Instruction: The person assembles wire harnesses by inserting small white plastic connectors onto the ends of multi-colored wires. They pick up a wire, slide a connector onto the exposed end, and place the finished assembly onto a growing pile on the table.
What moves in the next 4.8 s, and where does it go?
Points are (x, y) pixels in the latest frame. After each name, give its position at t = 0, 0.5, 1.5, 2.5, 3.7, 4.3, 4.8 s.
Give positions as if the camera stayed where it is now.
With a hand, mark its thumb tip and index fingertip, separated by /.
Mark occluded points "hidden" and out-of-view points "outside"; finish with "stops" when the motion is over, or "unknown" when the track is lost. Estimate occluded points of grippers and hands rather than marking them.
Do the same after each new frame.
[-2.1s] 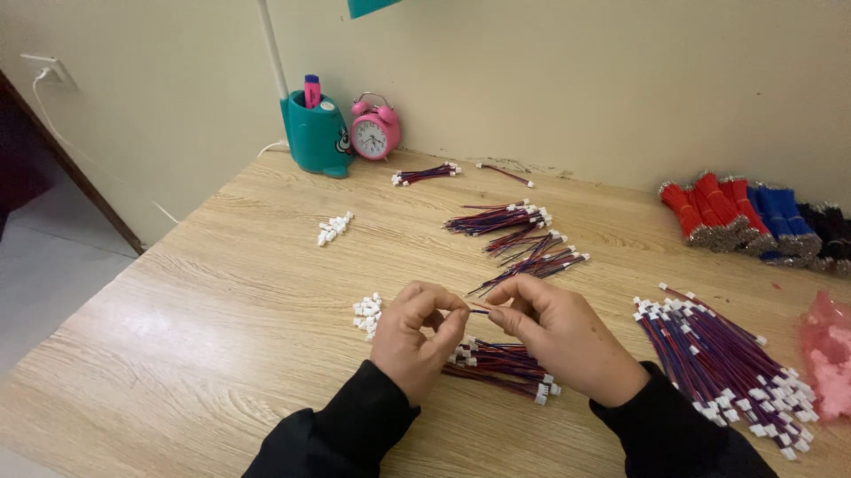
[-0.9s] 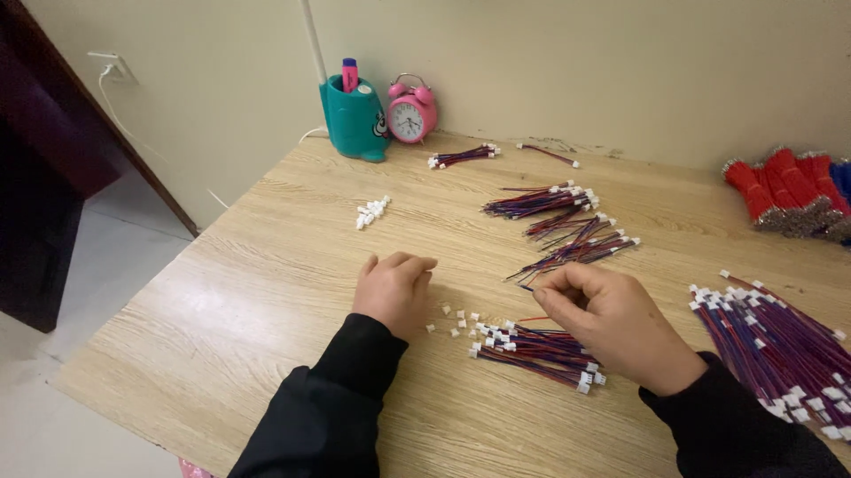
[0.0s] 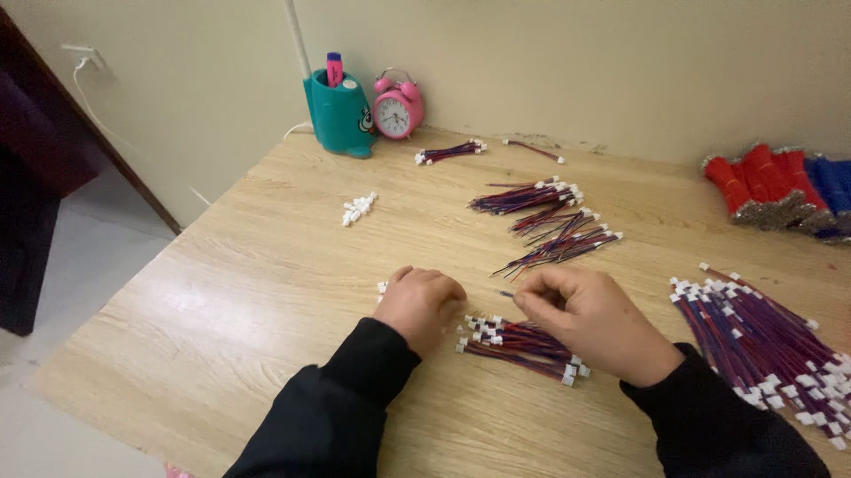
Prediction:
left hand: (460, 307)/(461, 297) (486, 302)/(487, 287) (491, 308)/(491, 293) (490, 305)/(492, 291) (495, 308)/(496, 295) (480, 293)/(484, 285) (480, 294)/(485, 287)

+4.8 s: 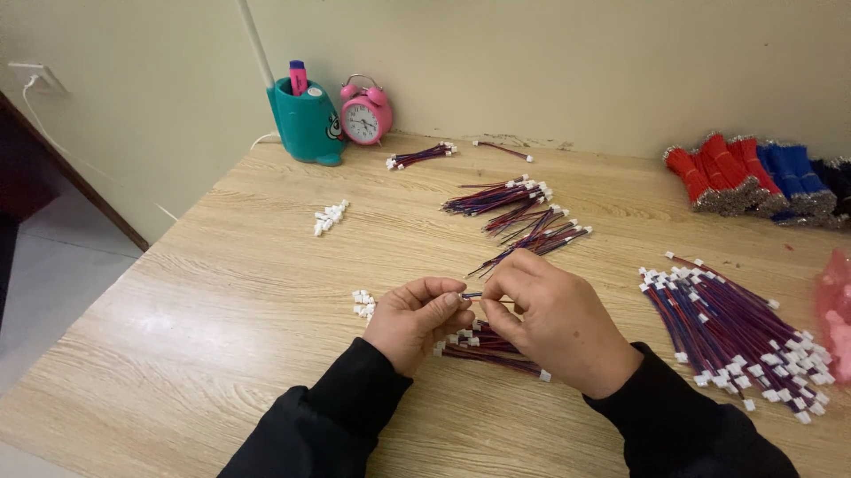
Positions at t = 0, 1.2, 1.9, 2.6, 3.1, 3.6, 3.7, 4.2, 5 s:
red and blue wire harness: (477, 296) (475, 298) (495, 312) (526, 335) stops
red and blue wire harness: hidden hidden hidden hidden hidden (520, 230) (518, 230) (533, 211) (499, 271)
small white plastic connector: (463, 297) (464, 297) (471, 315) (484, 340) stops
left hand: (455, 296)/(460, 289) (458, 299)/(463, 289) (433, 313)/(434, 300) (427, 324)/(423, 320) (423, 311)/(422, 311) (423, 311)/(428, 305) (426, 309)/(427, 306) (428, 294)/(428, 265) (510, 286)/(513, 294)
right hand: (485, 300)/(495, 309) (477, 299)/(490, 307) (484, 319)/(480, 301) (575, 246)/(570, 241) (569, 210)/(561, 206) (549, 228)/(555, 219) (550, 228)/(550, 221) (567, 206)/(580, 209) (502, 276)/(502, 285)

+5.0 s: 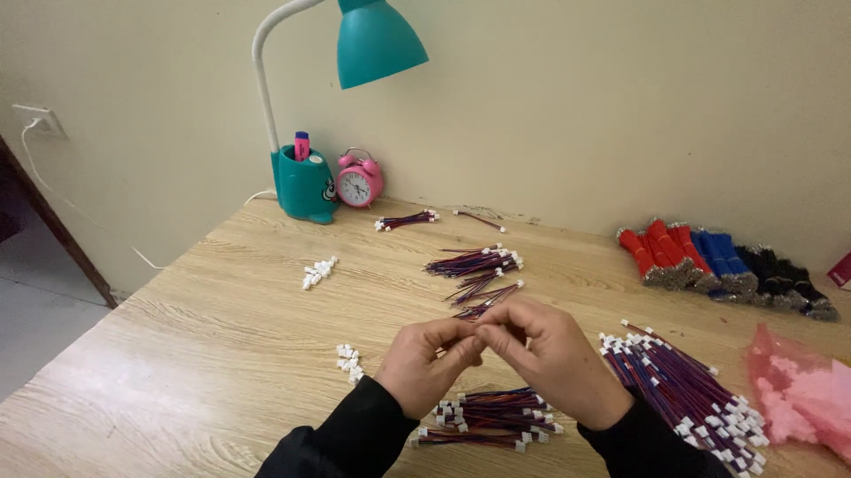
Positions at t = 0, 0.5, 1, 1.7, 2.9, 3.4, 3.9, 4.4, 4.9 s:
red and blue wire harness: (476, 327) (487, 321) (459, 325) (457, 327) (453, 322) (449, 334) (446, 340) stops
left hand: (485, 340)/(487, 348) (446, 330)/(448, 338) (449, 328)/(446, 311) (442, 329)/(443, 323) (435, 320)/(441, 323) (403, 326)/(405, 314) (406, 365)/(403, 357) (424, 339)/(428, 328) (427, 344)/(430, 333)
right hand: (478, 330)/(479, 339) (510, 308)/(510, 297) (471, 324)/(473, 332) (470, 324)/(469, 333) (463, 324)/(456, 329) (457, 332)/(455, 337) (454, 337)/(452, 342) (454, 341)/(451, 347) (455, 340)/(455, 349)

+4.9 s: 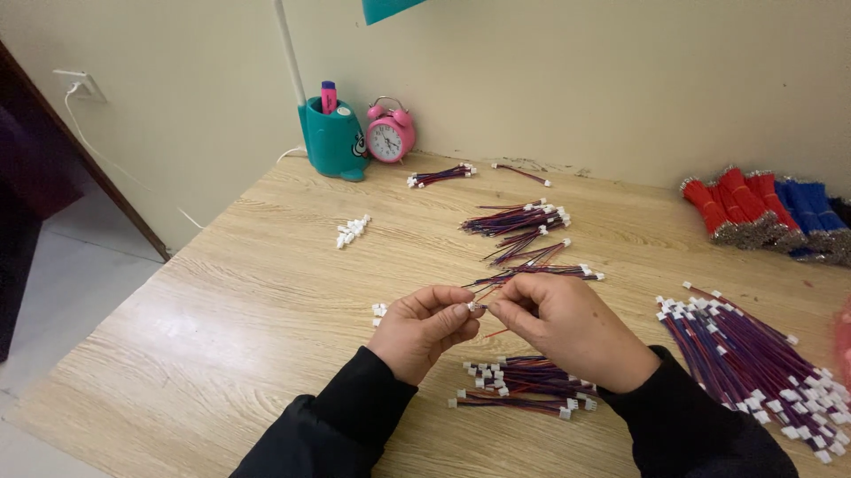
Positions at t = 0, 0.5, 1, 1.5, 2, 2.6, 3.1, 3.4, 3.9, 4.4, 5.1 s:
red and blue wire harness: (485, 307) (486, 307) (486, 310) (483, 310) (479, 301) (483, 306) (483, 306) (480, 308) (541, 348) (520, 350) (520, 350)
red and blue wire harness: hidden hidden hidden hidden hidden hidden hidden hidden hidden (527, 243) (546, 235)
small white plastic connector: (473, 305) (476, 309) (478, 310) (476, 311) (469, 302) (471, 305) (471, 307) (472, 309) (488, 341) (486, 359) (486, 359)
left hand: (466, 308)/(470, 296) (469, 311)/(471, 299) (472, 313)/(473, 300) (473, 313)/(476, 299) (464, 304)/(467, 292) (463, 306)/(468, 296) (465, 308)/(467, 298) (466, 310)/(469, 299) (486, 343)/(495, 340) (479, 333)/(491, 331) (470, 309)/(471, 289)
right hand: (499, 306)/(498, 315) (496, 306)/(497, 313) (498, 309)/(503, 317) (493, 309)/(494, 316) (488, 296)/(481, 301) (494, 308)/(504, 316) (496, 309)/(506, 317) (487, 309)/(499, 317) (590, 251)/(586, 248) (565, 241)/(550, 233) (594, 239)/(597, 250)

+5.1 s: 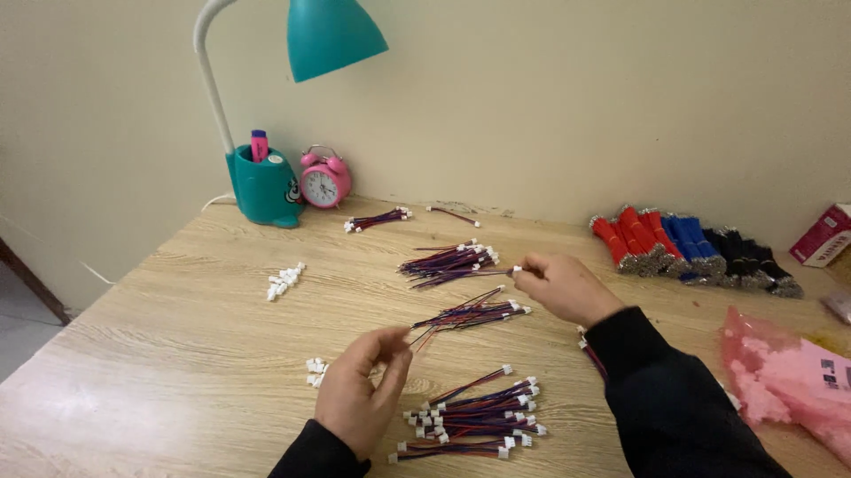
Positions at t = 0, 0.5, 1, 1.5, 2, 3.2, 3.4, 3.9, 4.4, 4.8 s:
red and blue wire harness: (476, 275) (446, 354) (439, 361) (438, 358) (437, 347) (431, 357) stops
left hand: (406, 354)/(406, 334) (441, 361)/(444, 356) (436, 366)/(435, 369) (423, 360)/(421, 371) (417, 353)/(421, 352) (419, 351)/(419, 359) (421, 353)/(421, 357) (421, 347)/(421, 356) (422, 351)/(422, 362) (423, 355)/(425, 362)
right hand: (518, 276)/(522, 286) (467, 359)/(450, 353) (471, 359)/(471, 366) (444, 361)/(449, 343) (448, 346)/(454, 357) (439, 359)/(436, 367) (439, 354)/(442, 368) (442, 355)/(448, 373) (444, 359)/(450, 371) (440, 365)/(447, 375)

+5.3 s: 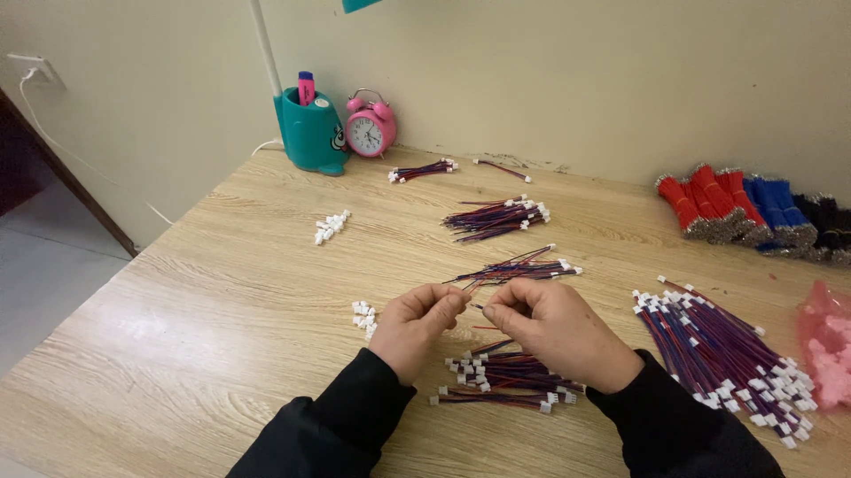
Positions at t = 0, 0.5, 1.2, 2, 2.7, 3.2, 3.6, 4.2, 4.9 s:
red and blue wire harness: (481, 308) (477, 310) (473, 319) (480, 319) (477, 323) (477, 325) (475, 328) (469, 321) (469, 316)
left hand: (460, 295)/(466, 296) (464, 304)/(468, 308) (418, 322)/(413, 305) (464, 324)/(457, 309) (460, 324)/(461, 311) (465, 328)/(461, 312) (468, 331)/(466, 315) (455, 318)/(457, 305) (447, 314)/(453, 305)
right hand: (490, 310)/(491, 318) (486, 316)/(488, 320) (484, 324)/(482, 327) (490, 323)/(492, 330) (487, 326)/(490, 330) (486, 327)/(493, 333) (481, 327)/(488, 334) (476, 329)/(469, 329) (469, 332)/(483, 336)

